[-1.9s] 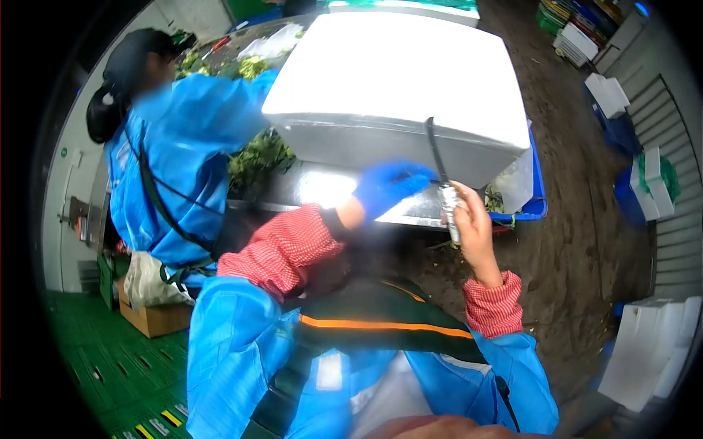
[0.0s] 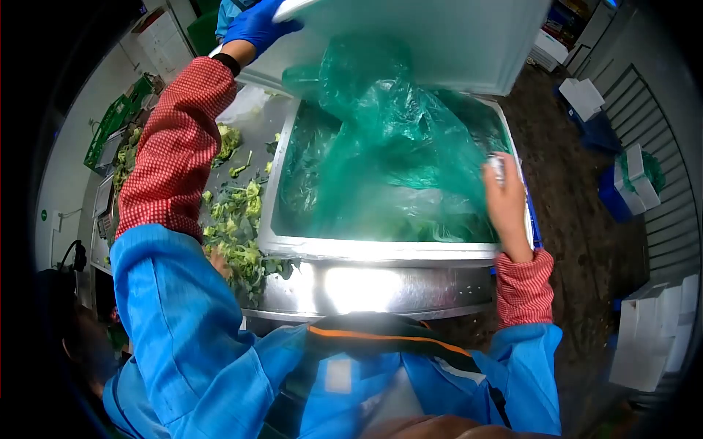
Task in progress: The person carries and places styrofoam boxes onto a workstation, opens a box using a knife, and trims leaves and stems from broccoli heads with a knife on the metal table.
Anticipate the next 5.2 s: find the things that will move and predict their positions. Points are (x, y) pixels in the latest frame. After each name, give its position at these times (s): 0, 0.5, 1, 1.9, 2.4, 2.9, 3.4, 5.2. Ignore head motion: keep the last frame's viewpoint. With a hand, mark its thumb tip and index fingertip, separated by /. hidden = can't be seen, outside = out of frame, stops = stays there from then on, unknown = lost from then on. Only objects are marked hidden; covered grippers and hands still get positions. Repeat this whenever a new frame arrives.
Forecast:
curved knife: (497, 167) hidden hidden hidden (477, 91) (600, 224) (597, 328) outside
white styrofoam lid: (406, 38) hidden hidden (478, 62) (515, 48) (559, 102) (591, 158) (497, 407)
green plastic liner: (390, 159) (390, 159) (390, 159) (372, 168) (392, 167) (417, 193) stops

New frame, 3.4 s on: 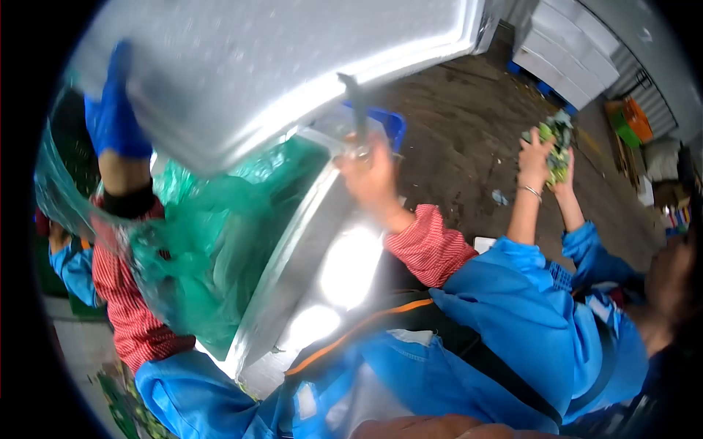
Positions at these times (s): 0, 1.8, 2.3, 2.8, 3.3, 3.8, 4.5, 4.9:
curved knife: (358, 121) (552, 323) (511, 285) (444, 230) (263, 236) (440, 134) (241, 78) (266, 88)
white styrofoam lid: (275, 60) (510, 230) (519, 296) (478, 248) stops
green plastic liner: (225, 236) (225, 236) (215, 221) (233, 231) (219, 257) (248, 239) (238, 227) (259, 233)
left hand: (122, 55)/(118, 47) (135, 261)/(135, 255) (178, 275)/(172, 270) (271, 385)/(274, 382) (268, 352)/(243, 330) (191, 372)/(200, 370) (153, 285)/(138, 278) (165, 284)/(169, 286)
right hand: (339, 158)/(352, 140) (532, 324)/(526, 329) (515, 340)/(508, 338) (436, 249)/(438, 245) (266, 242)/(267, 226) (431, 106)/(431, 114) (248, 83)/(251, 76) (265, 113)/(268, 109)

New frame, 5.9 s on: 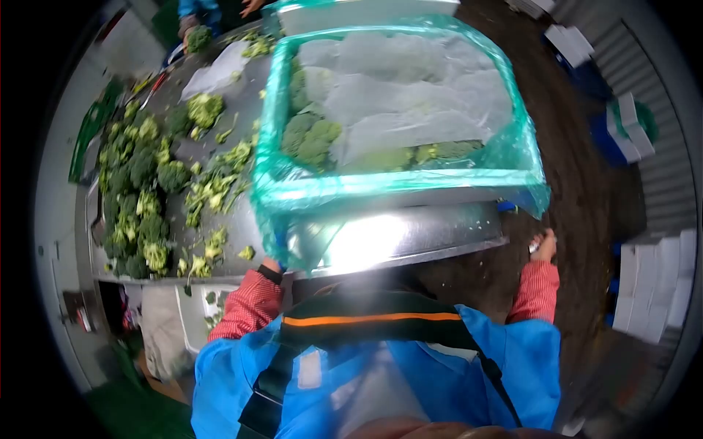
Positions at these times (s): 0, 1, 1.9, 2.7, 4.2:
curved knife: (535, 244) (458, 23) (472, 186) (397, 223) (264, 217)
white paper sheet: (406, 97) (422, 54) (481, 76) stops
broccoli head: (310, 139) (310, 139) (318, 136) (304, 31) (242, 214)
left hand: (288, 222)/(296, 215) (258, 264)/(260, 260) (356, 111)/(398, 83) (290, 44)/outside (243, 220)/(222, 208)
right hand: (546, 223)/(544, 225) (447, 51)/(456, 51) (470, 190)/(478, 180) (398, 242)/(399, 222) (273, 227)/(272, 228)

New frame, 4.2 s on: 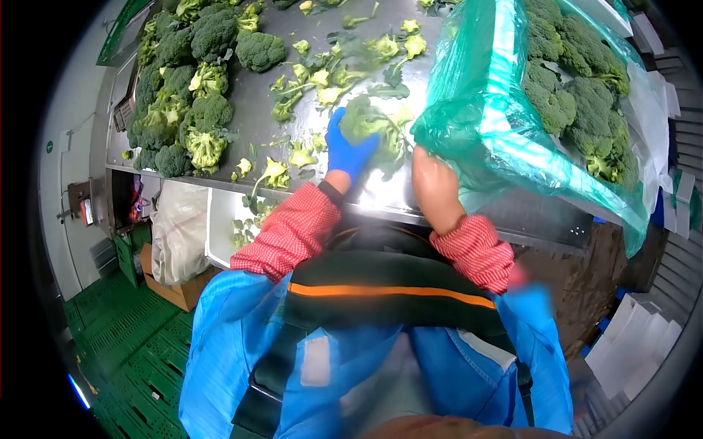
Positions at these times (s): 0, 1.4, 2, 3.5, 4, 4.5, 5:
curved knife: (413, 143) (487, 242) (422, 198) (390, 93) (368, 136) (361, 107) (353, 110)
broccoli head: (371, 126) (227, 94) stops
broccoli head: (547, 101) (565, 106) (379, 73) (345, 117) (321, 118) (295, 113) (293, 125)
left hand: (376, 136)/(343, 110) (558, 121)/(570, 80) (359, 58)/(361, 26) (345, 145)/(310, 92) (318, 129)/(306, 84) (302, 150)/(258, 84) (302, 153)/(273, 110)
right hand: (421, 160)/(420, 161) (484, 263)/(490, 244) (422, 214)/(418, 198) (386, 124)/(390, 125) (399, 150)/(405, 149) (361, 123)/(353, 124) (343, 158)/(343, 125)

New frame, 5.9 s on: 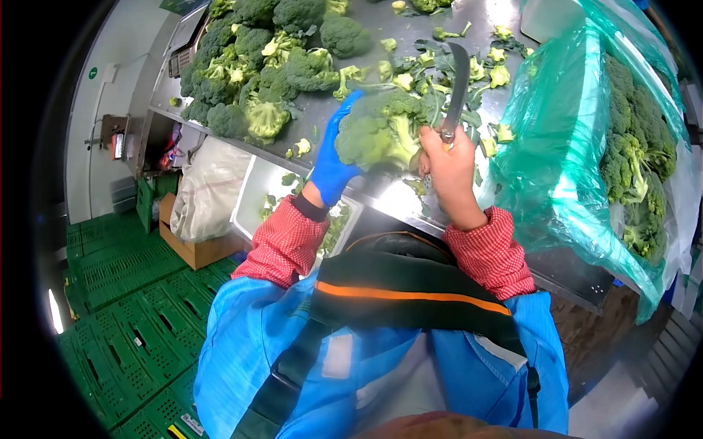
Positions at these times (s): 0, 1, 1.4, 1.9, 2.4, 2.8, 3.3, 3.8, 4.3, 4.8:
curved knife: (456, 101) (425, 162) (435, 124) (426, 104) (451, 176) (473, 197) (514, 227) (492, 219) (493, 176) (477, 175)
broccoli head: (382, 132) (362, 152) (370, 151) (345, 128) (233, 69) stops
broccoli head: (626, 167) (626, 167) (626, 167) (626, 167) (626, 167) (626, 167) (611, 165) (654, 182) (439, 115) (443, 135)
left hand: (382, 157)/(361, 100) (348, 159)/(362, 113) (356, 162)/(371, 113) (329, 135)/(337, 92) (248, 60)/(241, 56) (626, 179)/(664, 151) (617, 158)/(593, 124) (653, 161)/(648, 152) (423, 117)/(422, 105) (442, 136)/(416, 112)
right hand: (420, 130)/(423, 132) (447, 175)/(454, 174) (433, 154)/(439, 144) (416, 136)/(430, 122) (449, 182)/(452, 177) (481, 226)/(485, 215) (516, 247)/(519, 233) (497, 249)/(501, 239) (487, 201)/(490, 190) (475, 186)/(481, 188)

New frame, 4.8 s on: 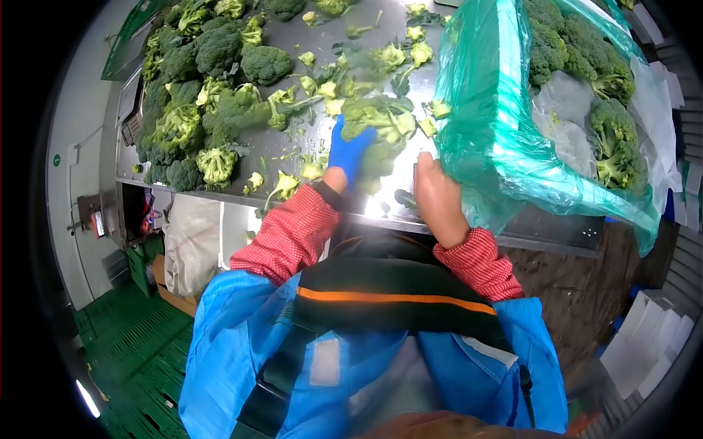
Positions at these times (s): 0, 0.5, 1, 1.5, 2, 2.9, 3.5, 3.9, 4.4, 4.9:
curved knife: (417, 159) (419, 149) (418, 118) (379, 94) (364, 117) (365, 125) (373, 144) (405, 183) (462, 205) (477, 207)
broccoli head: (376, 130) (347, 139) (314, 128) (340, 134) (319, 131) (289, 165) (200, 105) (192, 6) hidden hidden
broccoli head: (545, 53) (545, 53) (545, 53) (545, 53) (545, 53) (545, 53) (545, 53) (545, 53) (552, 36) (489, 43)
left hand: (373, 132)/(345, 116) (341, 139)/(345, 117) (310, 141)/(296, 113) (269, 117)/(328, 124) (305, 158)/(289, 114) (276, 179)/(281, 124) (167, 112)/(188, 98) (218, 15)/(224, 9) (544, 78)/(575, 50) (474, 23)/outside
right hand: (418, 170)/(425, 170) (416, 165)/(423, 162) (427, 153)/(429, 149) (361, 132)/(376, 113) (372, 147)/(374, 150) (372, 161)/(369, 144) (376, 174)/(382, 157) (404, 198)/(406, 182) (473, 220)/(474, 206) (473, 219)/(470, 205)

